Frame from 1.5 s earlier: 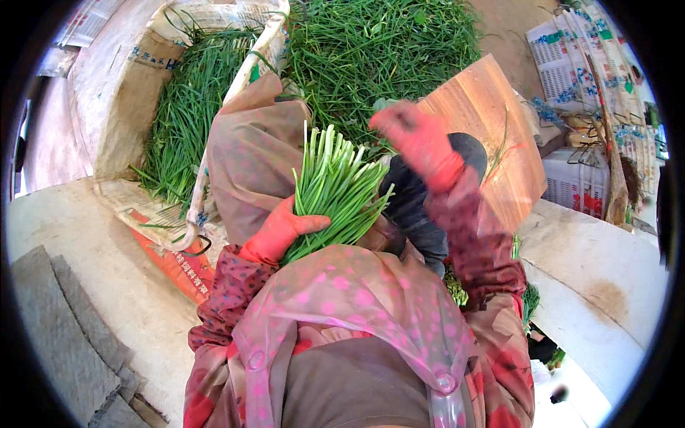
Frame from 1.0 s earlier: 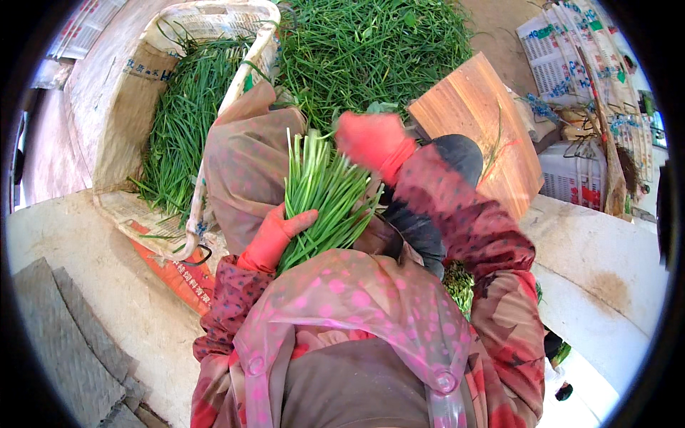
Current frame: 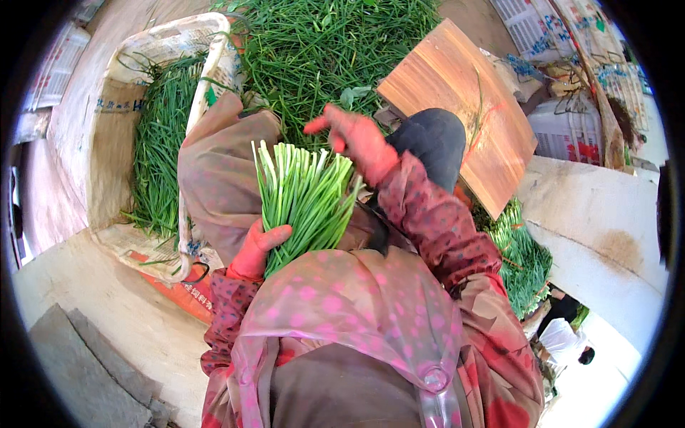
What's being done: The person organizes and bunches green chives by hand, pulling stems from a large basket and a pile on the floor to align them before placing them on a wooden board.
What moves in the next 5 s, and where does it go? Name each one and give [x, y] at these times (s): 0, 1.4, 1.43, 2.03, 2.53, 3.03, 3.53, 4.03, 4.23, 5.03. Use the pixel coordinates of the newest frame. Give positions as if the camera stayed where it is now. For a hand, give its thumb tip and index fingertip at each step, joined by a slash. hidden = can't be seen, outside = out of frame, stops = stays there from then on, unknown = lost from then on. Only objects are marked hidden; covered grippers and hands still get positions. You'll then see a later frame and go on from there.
trimmed bunch of green chives: [303, 203] [307, 209] [309, 208] [333, 66] [278, 75] [308, 88] [333, 92] [377, 224] [369, 202] [253, 202]
left hand: [288, 228]/[300, 211] [313, 223]/[320, 205] [312, 223]/[321, 205] [195, 171]/[186, 134] [275, 78]/[352, 97] [298, 131]/[336, 132] [335, 158]/[344, 154] [331, 242]/[345, 231] [277, 238]/[289, 226] [236, 288]/[239, 275]
right hand: [337, 110]/[320, 125] [286, 153]/[278, 150] [288, 151]/[283, 152] outside [283, 7]/outside [296, 191]/[282, 182] [291, 198]/[274, 182] [394, 230]/[385, 197] [455, 195]/[451, 184] [309, 119]/[308, 89]

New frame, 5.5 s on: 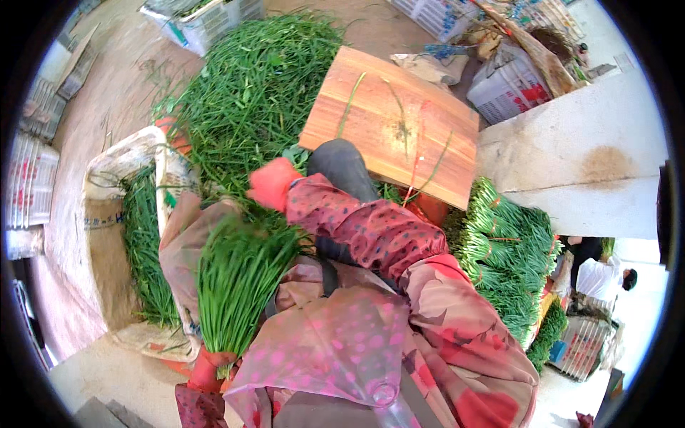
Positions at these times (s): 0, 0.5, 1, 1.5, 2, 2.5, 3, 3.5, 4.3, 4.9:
trimmed bunch of green chives: [241, 284] [286, 298] [376, 274] [468, 225] [456, 208] [440, 112] [393, 106] [397, 125] [341, 100] hidden
red tie string: [415, 160] [415, 160] [415, 160] [415, 160] [400, 95] [389, 120] [372, 130] [371, 133] hidden hidden
left hand: [231, 353]/[233, 337] [239, 344]/[243, 330] [317, 282]/[320, 279] [413, 190]/[418, 165] [367, 148]/[377, 120] [373, 160]/[382, 135] [368, 178]/[377, 160] [232, 242]/[216, 221] [200, 276]/[185, 268] [193, 286]/[185, 301]
right hand: [246, 206]/[260, 198] [268, 339]/[239, 298] [361, 313]/[335, 274] [460, 235]/[450, 234] [450, 219]/[442, 212] [431, 121]/[428, 110] [399, 119]/[410, 95] [361, 111]/[359, 89] [273, 159]/[279, 155] [169, 121]/[157, 113]

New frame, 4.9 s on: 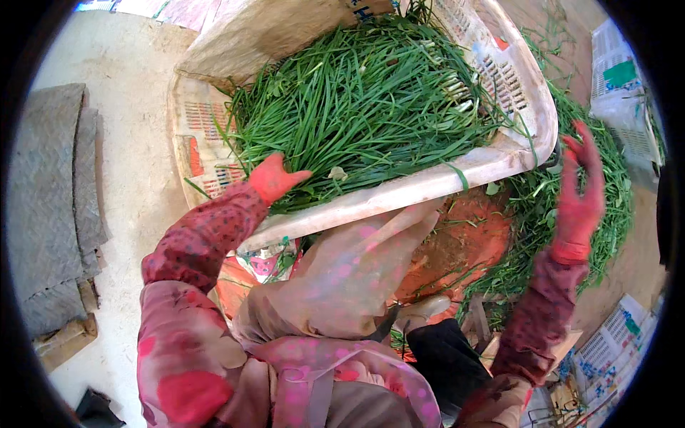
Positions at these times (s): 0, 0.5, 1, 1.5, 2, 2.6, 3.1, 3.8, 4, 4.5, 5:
untrimmed bunch of green chives: hidden hidden hidden hidden hidden [331, 158] [334, 148] [334, 156] [334, 168] [334, 158] [312, 167]
left hand: [307, 177]/[282, 158] [303, 198]/[301, 164] [288, 171]/[283, 141] [304, 203]/[293, 194] [302, 202]/[298, 191] [309, 203]/[299, 197] [296, 196]/[300, 192] [276, 215]/[284, 195] [274, 199]/[282, 194] [274, 192]/[284, 190] [241, 165]/[255, 170]
right hand: [566, 155]/[580, 128] [473, 128]/[476, 110] [478, 130]/[480, 114] [478, 133]/[482, 116] [472, 128]/[478, 112] [478, 130]/[482, 115] [474, 125]/[480, 110] [297, 191]/[316, 176] [320, 210]/[315, 176] [310, 201]/[298, 182] [314, 153]/[320, 135]

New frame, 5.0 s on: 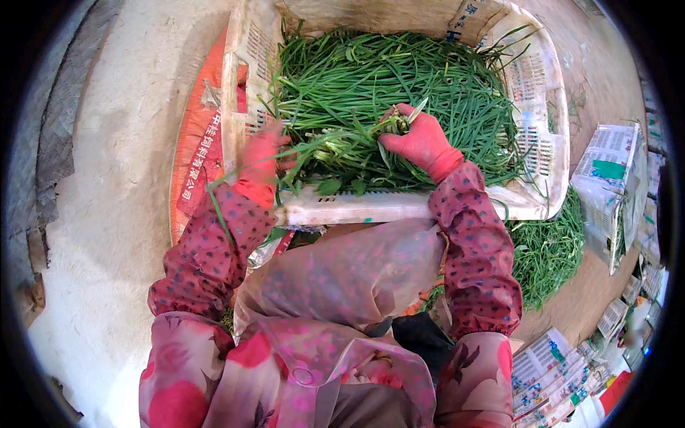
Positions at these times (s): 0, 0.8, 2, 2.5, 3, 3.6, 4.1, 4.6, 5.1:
untrimmed bunch of green chives: [369, 150] [367, 168] [464, 138] [454, 134] [518, 160] [559, 294] [459, 427] [409, 404] [409, 396]
broad-leaved weed sprig: hidden hidden hidden hidden hidden hidden [486, 424] [446, 387] [479, 381]
left hand: [284, 118]/[286, 129] [361, 104]/[368, 126] [438, 128]/[436, 104] [423, 108]/[425, 106] [428, 57]/[445, 66] [575, 233]/[574, 205] [439, 408]/[461, 388] [444, 345]/[451, 321] [524, 381]/[508, 369]
right hand: [382, 139]/[386, 122] [373, 184]/[370, 121] [483, 117]/[484, 112] [477, 112]/[481, 107] [594, 182]/[596, 174] [595, 318]/[596, 309] outside/[505, 427] [453, 411]/[456, 402] [465, 406]/[468, 398]

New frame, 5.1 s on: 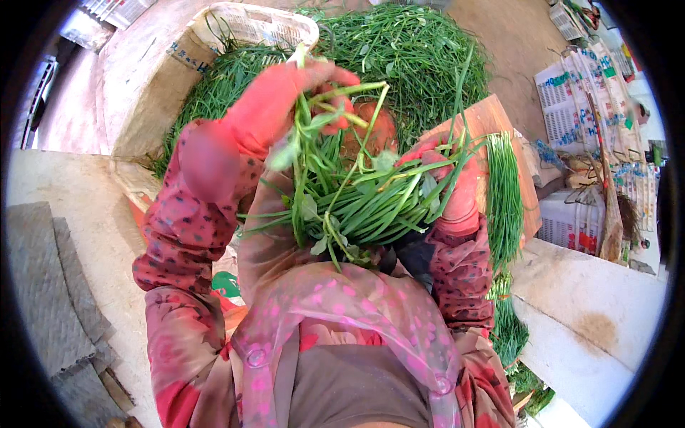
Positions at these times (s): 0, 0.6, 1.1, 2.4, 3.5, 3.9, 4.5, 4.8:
untrimmed bunch of green chives: [364, 209] [378, 211] [365, 188] [380, 195] [373, 194] [386, 187] [404, 184] [406, 198]
broad-leaved weed sprig: [337, 118] [385, 149] [517, 43] hidden hidden hidden hidden hidden
broad-leaved weed sprig: hidden hidden hidden hidden [336, 71] outside hidden hidden
left hand: [330, 64]/[350, 85] [397, 154]/[400, 150] unknown
right hand: [425, 151]/[422, 145] [428, 162]/[422, 154] [435, 140]/[423, 137] [428, 156]/[425, 151] [389, 214]/[397, 204] [395, 214]/[402, 208] [409, 206]/[408, 194] [428, 193]/[425, 187]

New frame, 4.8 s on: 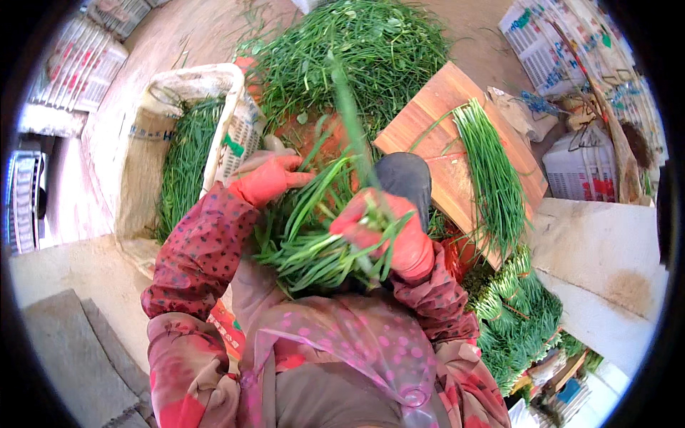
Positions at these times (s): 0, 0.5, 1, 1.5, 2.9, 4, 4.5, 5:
untrimmed bunch of green chives: [321, 241] [319, 246] [334, 156] [303, 52] [205, 200] [195, 205] [217, 175] [254, 194]
left hand: [312, 184]/[307, 182] [303, 210]/[319, 195] [193, 175]/[203, 168] [133, 215]/[139, 207] [213, 253]/[238, 233] [230, 248]/[230, 224] [271, 226]/[263, 201] [304, 252]/[306, 229]
right hand: [344, 228]/[343, 221] [358, 180]/[355, 180] [440, 39]/[418, 47] outside [244, 186]/[257, 177] [224, 193]/[237, 218] [255, 214]/[244, 189] [292, 245]/[282, 224]

